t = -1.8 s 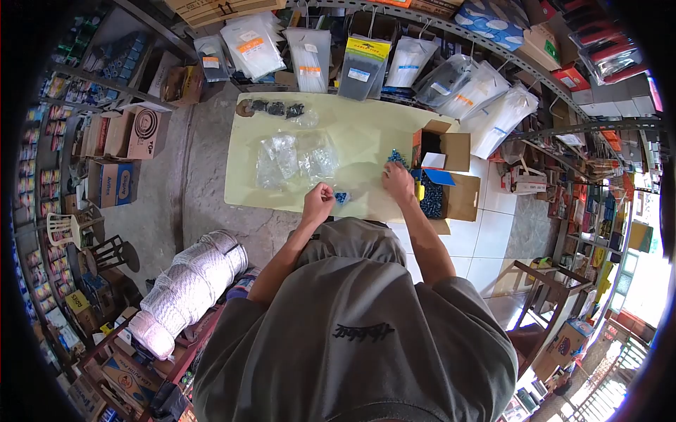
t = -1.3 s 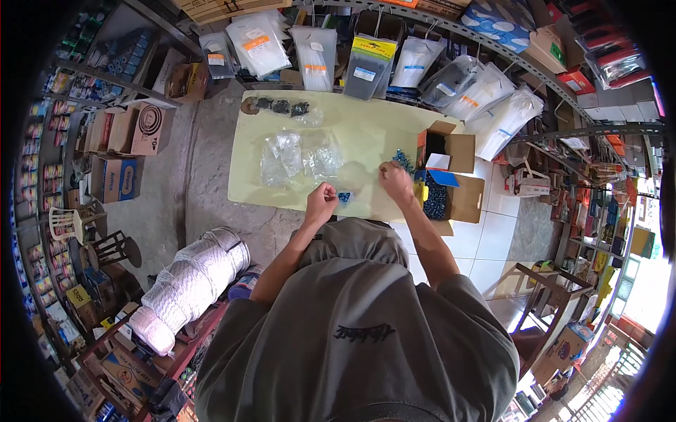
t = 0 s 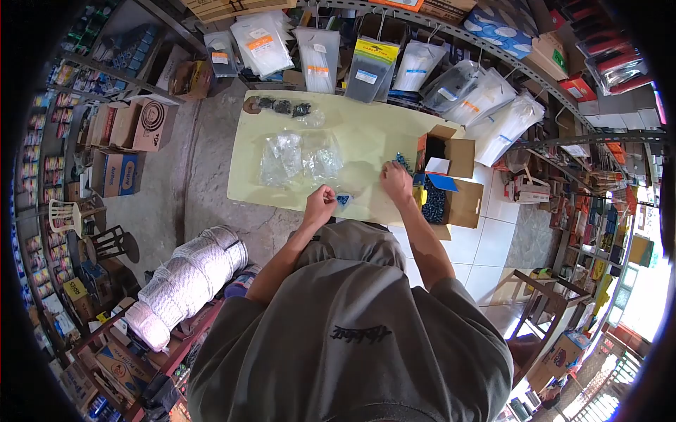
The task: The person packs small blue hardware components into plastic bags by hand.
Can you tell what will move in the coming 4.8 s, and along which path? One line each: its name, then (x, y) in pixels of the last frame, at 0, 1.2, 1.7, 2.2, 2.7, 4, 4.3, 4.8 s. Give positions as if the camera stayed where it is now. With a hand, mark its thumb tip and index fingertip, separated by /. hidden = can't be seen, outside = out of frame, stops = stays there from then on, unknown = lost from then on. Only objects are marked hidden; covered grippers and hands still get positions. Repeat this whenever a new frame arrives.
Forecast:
right hand: (384, 173)/(385, 169) (386, 177)/(386, 174) (362, 192)/(363, 184) (398, 176)/(403, 171) (358, 194)/(358, 187) (367, 177)/(367, 171) (350, 201)/(349, 192) (394, 170)/(394, 163)

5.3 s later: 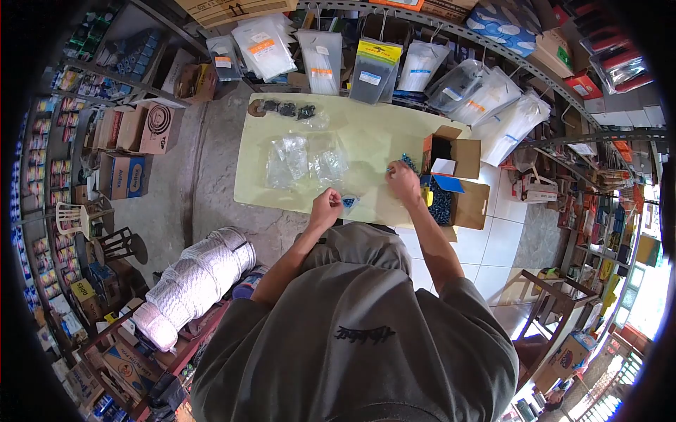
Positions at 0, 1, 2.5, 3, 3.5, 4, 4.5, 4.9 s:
right hand: (390, 173)/(391, 169) (404, 163)/(403, 156) (405, 158)/(404, 157) (356, 198)/(352, 189) (352, 203)/(348, 196) (351, 203)/(347, 196) (401, 159)/(403, 152) (403, 158)/(403, 155)

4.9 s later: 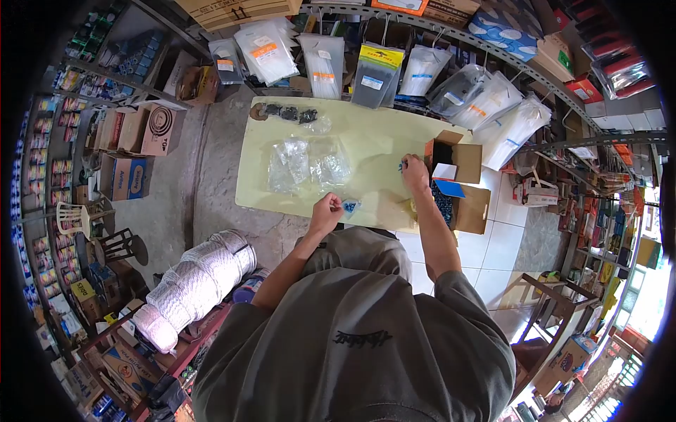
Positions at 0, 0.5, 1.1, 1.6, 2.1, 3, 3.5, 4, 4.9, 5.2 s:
right hand: (405, 163)/(405, 160) (405, 165)/(404, 161) (352, 209)/(352, 200) (401, 150)/(401, 145) (368, 182)/(368, 175) (346, 187)/(345, 185) (350, 209)/(351, 203) (394, 169)/(396, 162) (357, 206)/(356, 197) (395, 178)/(397, 168)

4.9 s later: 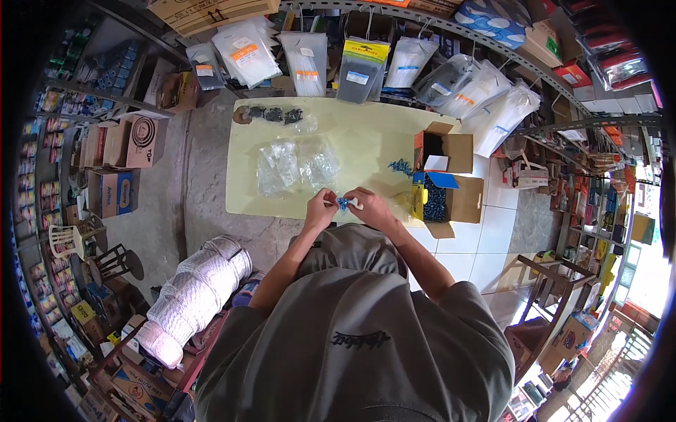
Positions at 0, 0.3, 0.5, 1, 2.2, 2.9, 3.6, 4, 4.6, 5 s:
right hand: (351, 205)/(349, 196) (387, 173)/(388, 163) (390, 168)/(390, 159) (374, 177)/(373, 170) (391, 174)/(392, 169) (358, 204)/(358, 198) (348, 209)/(349, 204) stops

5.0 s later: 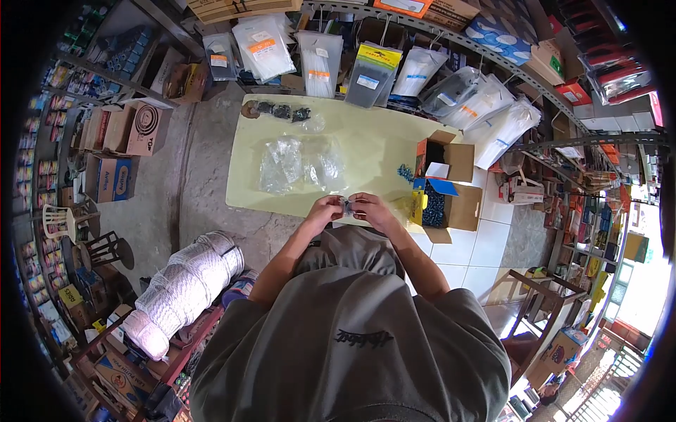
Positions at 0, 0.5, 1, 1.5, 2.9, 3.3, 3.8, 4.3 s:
small clear bag of blue components: (348, 207) (351, 193) stops
left hand: (342, 208)/(343, 200) (346, 203)/(344, 190) (347, 200)/(342, 198) (342, 198)/(344, 194) (346, 216)/(350, 206) (348, 209)/(350, 204) (345, 193)/(344, 193) (343, 190)/(341, 193)
right hand: (353, 206)/(350, 201) (360, 196)/(361, 191) (361, 194)/(361, 190) (365, 196)/(365, 192) (364, 220)/(361, 209) (362, 209)/(361, 204) (361, 195)/(363, 193) (360, 190)/(361, 190)

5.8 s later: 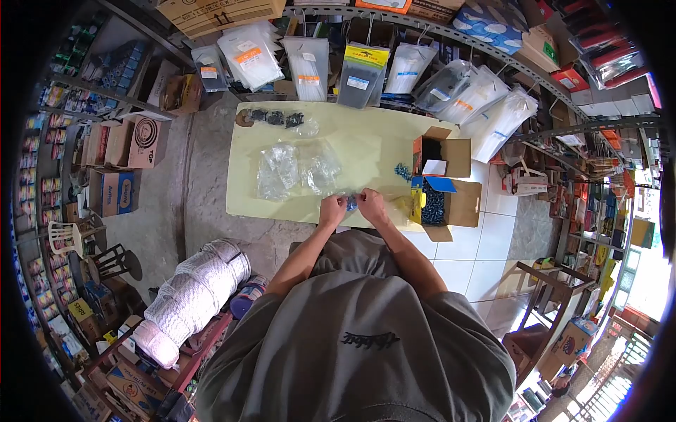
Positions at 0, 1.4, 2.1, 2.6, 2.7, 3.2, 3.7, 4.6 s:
small clear bag of blue components: (352, 202) (344, 205) (354, 150) (335, 117) (336, 120) (341, 125) stops
pile of empty clear plastic bags: (298, 170) (298, 170) (298, 170) (298, 170) (298, 170) (298, 170) (298, 170) (269, 169)
left hand: (346, 196)/(342, 200) (336, 191)/(336, 191) (328, 167)/(329, 155) (324, 126)/(324, 117) (329, 124)/(329, 117) (319, 131)/(321, 117) (305, 127)/(303, 114) (261, 185)/(258, 166)
right hand: (355, 195)/(361, 195) (344, 201)/(343, 197) (352, 153)/(354, 143) (339, 121)/(335, 114) (341, 127)/(338, 118) (336, 144)/(339, 127) (337, 161)/(340, 144) (288, 178)/(294, 155)

